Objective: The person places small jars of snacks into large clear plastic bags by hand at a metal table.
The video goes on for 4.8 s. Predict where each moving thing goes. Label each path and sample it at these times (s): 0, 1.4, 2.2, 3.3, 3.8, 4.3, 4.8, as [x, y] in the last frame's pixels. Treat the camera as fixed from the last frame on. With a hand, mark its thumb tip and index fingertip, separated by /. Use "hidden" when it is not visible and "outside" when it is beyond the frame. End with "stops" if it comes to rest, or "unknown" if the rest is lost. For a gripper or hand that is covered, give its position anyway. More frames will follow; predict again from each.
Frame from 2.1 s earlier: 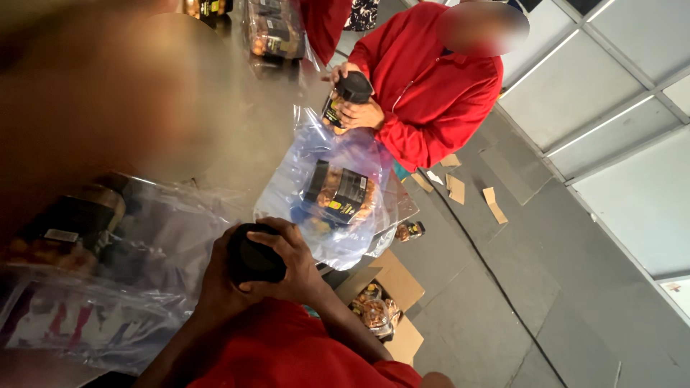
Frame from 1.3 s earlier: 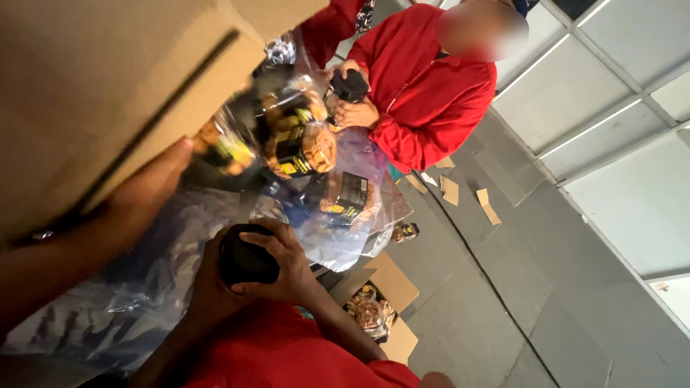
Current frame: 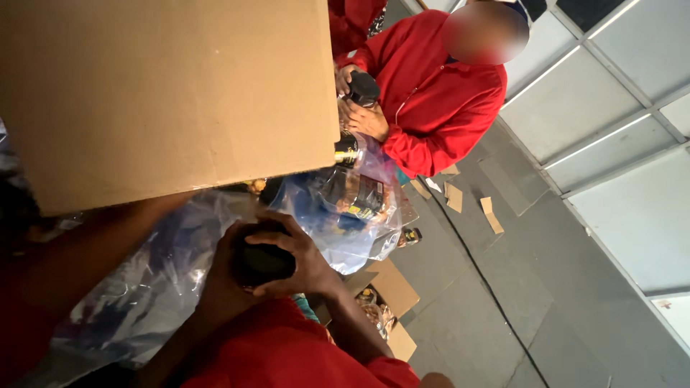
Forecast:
black-lidded snack jar: [262, 257] [251, 244] [261, 250] [250, 260] [259, 258] [254, 254] [260, 245]
left hand: [275, 287]/[242, 224] [266, 274]/[239, 217] [277, 273]/[244, 230] [258, 301]/[246, 227] [277, 287]/[246, 227] [275, 284]/[235, 230] [275, 274]/[238, 224]
right hand: [256, 292]/[251, 240] [237, 272]/[233, 227] [236, 276]/[248, 224] [254, 309]/[240, 245] [245, 292]/[245, 241] [229, 284]/[243, 233] [252, 280]/[259, 226]

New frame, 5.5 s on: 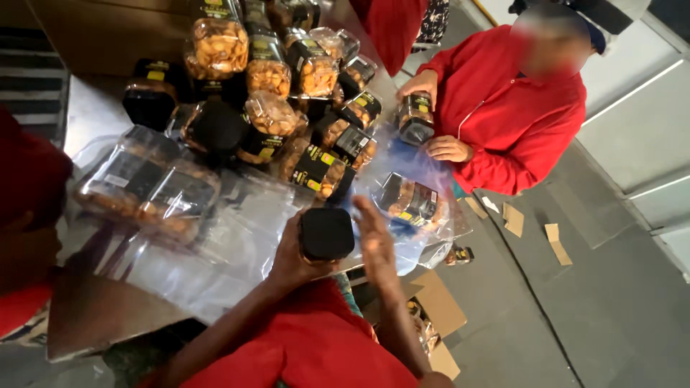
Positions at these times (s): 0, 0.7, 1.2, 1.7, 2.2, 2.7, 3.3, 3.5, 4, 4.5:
black-lidded snack jar: [325, 236] [325, 240] [328, 237] [327, 237] [326, 236] [325, 232] [325, 232] [325, 232] [332, 237] [336, 283]
left hand: [337, 266]/[308, 210] [339, 270]/[310, 211] [339, 270]/[313, 210] [337, 269]/[312, 209] [336, 271]/[308, 210] [294, 245]/[274, 202] [277, 278]/[290, 248] [280, 280]/[293, 249] [273, 282]/[275, 272] [272, 266]/[274, 230]
right hand: [374, 242]/[365, 197] [620, 321]/[575, 234] [569, 257]/[530, 202] [551, 254]/[514, 201] [540, 252]/[502, 206] [460, 222]/[433, 198] [496, 222]/[481, 183] [353, 263]/[373, 195] [334, 253]/[352, 209] [346, 263]/[335, 235]

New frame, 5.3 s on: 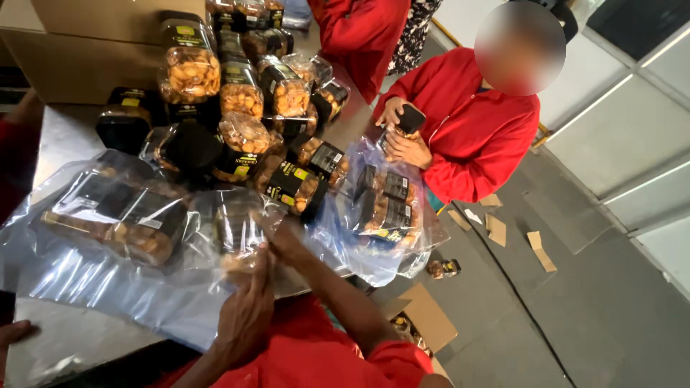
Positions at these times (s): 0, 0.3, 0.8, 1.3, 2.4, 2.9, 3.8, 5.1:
black-lidded snack jar: [241, 232] [226, 245] [200, 244] [196, 238] [136, 235] [265, 176] hidden hidden
clear plastic bag with snack jars: [146, 232] [144, 238] [144, 235] [141, 229] [87, 230] [198, 155] [294, 39] [300, 52]
left hand: [259, 301]/[267, 255] [264, 306]/[269, 261] [272, 305]/[274, 273] [250, 307]/[241, 267] [162, 258]/[176, 245] [193, 286]/[158, 259] [188, 308]/[168, 286] [134, 274]/[76, 271]
right hand: [256, 236]/[255, 205] [244, 240]/[244, 222] [232, 257]/[233, 233] [225, 279]/[224, 250] [175, 215]/[153, 193] [273, 173]/[290, 138] [284, 60]/[284, 37] [326, 232]/[335, 211]

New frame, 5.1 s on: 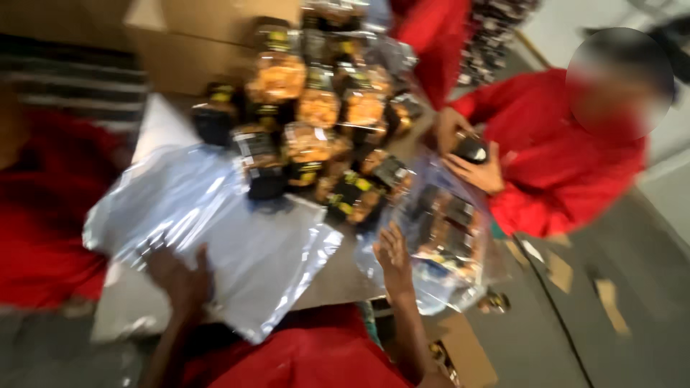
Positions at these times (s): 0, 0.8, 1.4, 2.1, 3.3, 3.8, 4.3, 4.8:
black-lidded snack jar: [260, 163] [260, 163] [265, 155] [262, 157] [344, 266] [341, 228] [340, 232] [334, 238]
left hand: [202, 247]/[157, 233] [278, 208]/[288, 179] [286, 193]/[289, 170] [292, 186]/[268, 156] [315, 277]/[356, 234] [327, 264]/[323, 208] [328, 264]/[323, 204] [341, 270]/[334, 203]
right hand: [381, 244]/[391, 224] [308, 290]/[312, 272] [306, 288]/[312, 268] [305, 288]/[310, 268] [326, 291]/[338, 253] [343, 262]/[360, 224] [369, 255]/[373, 222] [338, 260]/[337, 211]

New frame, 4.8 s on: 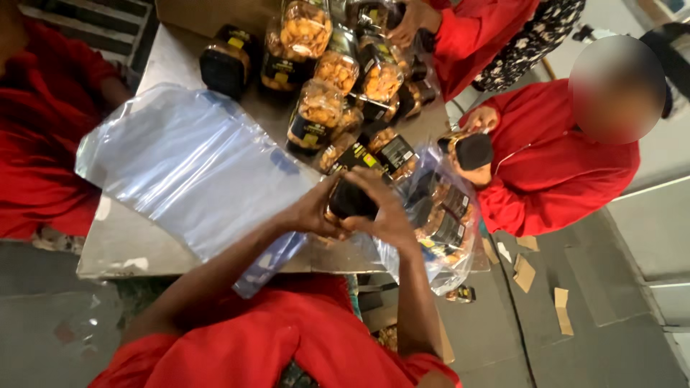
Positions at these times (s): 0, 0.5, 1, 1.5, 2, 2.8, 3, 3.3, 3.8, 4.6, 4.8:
black-lidded snack jar: [349, 203] [347, 200] [352, 209] [354, 218] [358, 213] stops
left hand: [344, 237]/[346, 169] [356, 228]/[338, 176] [349, 235]/[347, 177] [350, 249]/[349, 189] [357, 241]/[348, 188] [354, 240]/[344, 185] [354, 240]/[344, 185] [353, 237]/[344, 185] [352, 237]/[345, 182] [357, 239]/[348, 178] [355, 243]/[348, 177]
right hand: [344, 226]/[350, 177] [329, 204]/[353, 174] [342, 240]/[342, 187] [348, 252]/[346, 200] [339, 240]/[353, 191] [340, 236]/[353, 188] [335, 235]/[352, 188] [333, 232]/[354, 187] [334, 230]/[354, 186] [402, 210]/[388, 186] [398, 221]/[390, 189]

